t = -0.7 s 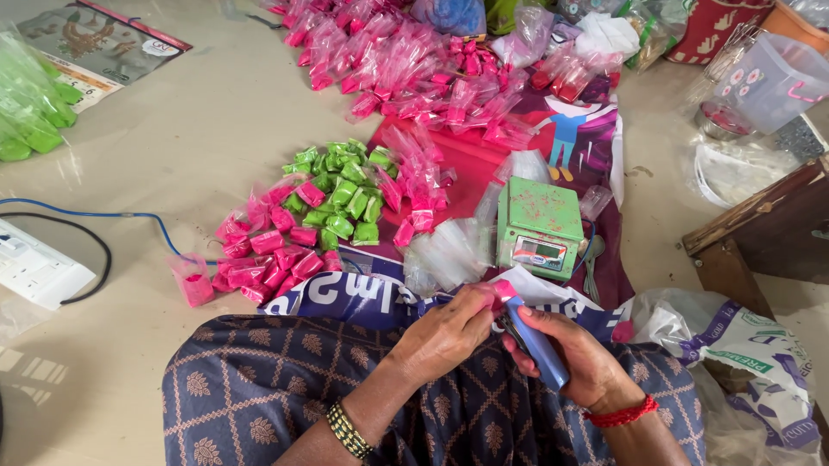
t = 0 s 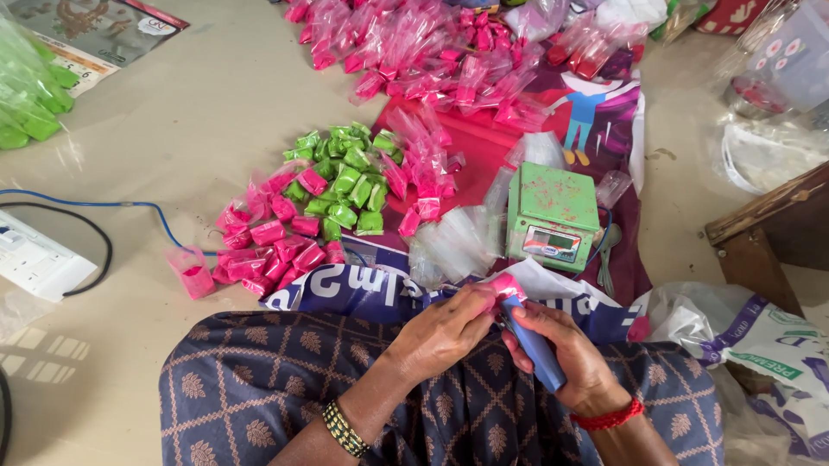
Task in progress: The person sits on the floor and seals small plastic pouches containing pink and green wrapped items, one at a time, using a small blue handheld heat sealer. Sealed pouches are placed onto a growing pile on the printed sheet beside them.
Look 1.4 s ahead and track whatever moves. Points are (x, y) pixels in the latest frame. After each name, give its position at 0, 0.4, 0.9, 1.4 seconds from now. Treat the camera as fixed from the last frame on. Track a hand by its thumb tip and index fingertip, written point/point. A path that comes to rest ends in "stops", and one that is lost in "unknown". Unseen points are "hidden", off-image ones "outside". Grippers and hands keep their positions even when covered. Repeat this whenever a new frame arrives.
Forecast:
blue handheld heat sealer: (532, 344) (534, 305) hidden hidden
small pink plastic pouch: (503, 289) (472, 279) (450, 261) (444, 255)
left hand: (477, 330)/(485, 313) (459, 286)/(455, 284) (430, 262)/(428, 262) (419, 260)/(422, 255)
right hand: (521, 310)/(509, 319) (526, 278)/(509, 294) (465, 285)/(484, 269) (469, 259)/(462, 247)

